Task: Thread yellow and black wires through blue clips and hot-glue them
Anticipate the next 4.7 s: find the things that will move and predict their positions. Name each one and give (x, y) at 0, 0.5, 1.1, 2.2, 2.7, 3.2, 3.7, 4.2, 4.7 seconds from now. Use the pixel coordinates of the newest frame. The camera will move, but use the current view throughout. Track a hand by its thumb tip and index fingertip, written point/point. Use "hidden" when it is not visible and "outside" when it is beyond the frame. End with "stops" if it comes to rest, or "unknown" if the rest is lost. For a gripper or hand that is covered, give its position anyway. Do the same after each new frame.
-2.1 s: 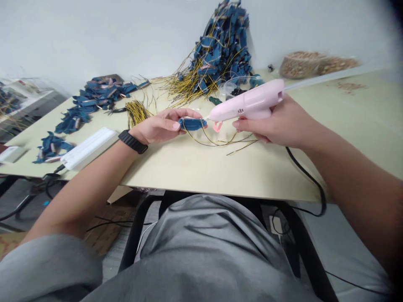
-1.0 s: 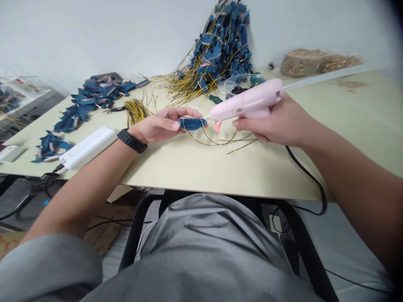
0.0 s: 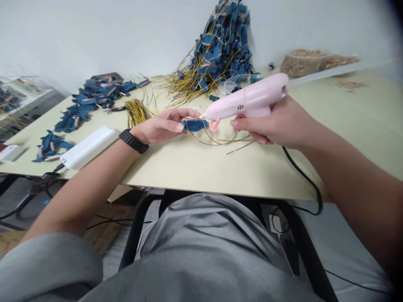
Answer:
pink hot glue gun: (255, 98) (244, 109) (251, 102) (258, 97) (250, 103) (245, 108) (263, 89) (389, 75) (357, 97)
blue clip with yellow and black wires: (195, 125) (194, 126) (196, 128) (198, 128) (198, 129) (198, 129) (198, 127) (193, 120) (175, 95)
left hand: (185, 127)/(198, 120) (187, 131)/(201, 121) (191, 133)/(202, 121) (191, 136)/(202, 123) (193, 134)/(203, 124) (194, 134)/(204, 125) (192, 133)/(202, 123) (184, 126)/(197, 115) (162, 95)/(182, 86)
right hand: (227, 128)/(240, 123) (226, 136)/(238, 132) (229, 134)/(244, 129) (230, 130)/(241, 125) (227, 133)/(240, 129) (230, 133)/(246, 132) (238, 120)/(252, 120) (352, 99)/(355, 100) (330, 116)/(341, 119)

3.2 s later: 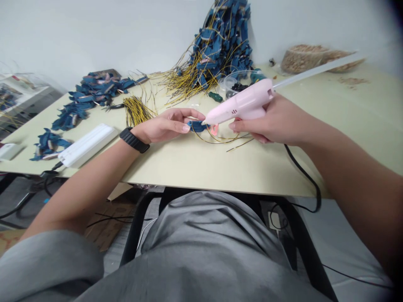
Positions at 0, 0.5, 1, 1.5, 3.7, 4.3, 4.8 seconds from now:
pink hot glue gun: (246, 103) (268, 79) (398, 66) (363, 90) outside stops
blue clip with yellow and black wires: (198, 126) (198, 124) (192, 116) (174, 90) (126, 13) outside (163, 52)
blue clip with yellow and black wires: (316, 123) (316, 123) (316, 123) (316, 123) (279, 115) outside hidden
left hand: (194, 130)/(204, 121) (192, 130)/(202, 119) (184, 122)/(197, 111) (161, 90)/(181, 82) (132, 79)/(110, 2) (76, 43)/outside (181, 78)/(155, 36)
right hand: (230, 130)/(247, 128) (238, 116)/(253, 116) (353, 94)/(357, 95) (331, 112)/(342, 115) (282, 112)/(286, 118) outside (194, 39)/(206, 41)

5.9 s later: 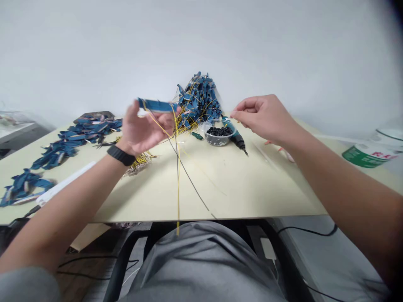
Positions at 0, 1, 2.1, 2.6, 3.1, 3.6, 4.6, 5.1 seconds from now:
blue clip with yellow and black wires: (157, 106) (198, 153) (227, 138) (255, 146) (258, 153) (259, 168) stops
left hand: (141, 101)/(171, 109) (194, 149)/(201, 151) (212, 142)/(206, 143) (273, 157)/(255, 139) (266, 168)/(255, 148) (262, 185)/(256, 162) (265, 185)/(259, 164) (267, 184)/(258, 165)
right hand: (231, 117)/(233, 122) (196, 149)/(198, 153) (235, 135)/(234, 139) (249, 140)/(255, 144) (262, 149)/(265, 155) (269, 172)/(268, 167) (263, 177)/(262, 173) (263, 176)/(259, 170)

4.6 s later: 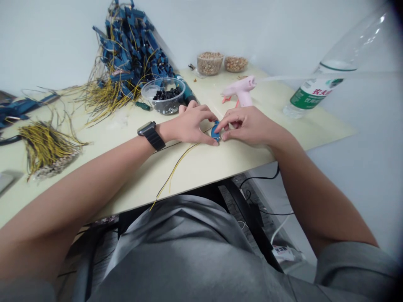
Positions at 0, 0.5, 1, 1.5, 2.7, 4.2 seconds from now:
right hand: (217, 140)/(216, 136) (217, 139)/(214, 133) (215, 140)/(214, 132) (216, 141)/(217, 129) (223, 127)/(225, 118) (213, 140)/(222, 126)

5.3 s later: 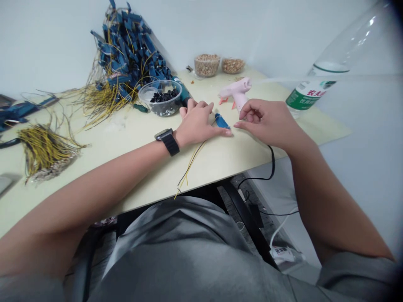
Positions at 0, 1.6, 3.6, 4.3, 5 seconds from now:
handful of blue clips: hidden outside outside outside (68, 92)
left hand: (231, 136)/(217, 115) (132, 132)/(131, 137) outside outside (98, 100)/(97, 95)
right hand: (237, 127)/(243, 121) (155, 115)/(158, 119) (158, 127)/(150, 126) stops

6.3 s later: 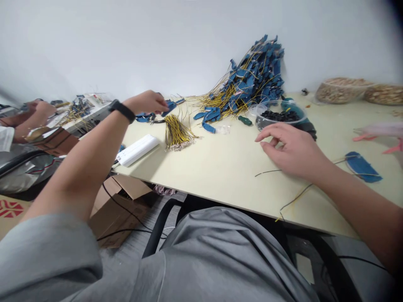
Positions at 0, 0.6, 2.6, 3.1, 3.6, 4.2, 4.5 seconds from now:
handful of blue clips: hidden hidden (147, 112) (140, 112) (134, 101) (199, 86) (207, 112)
left hand: (165, 111)/(165, 111) (158, 101)/(148, 92) unknown

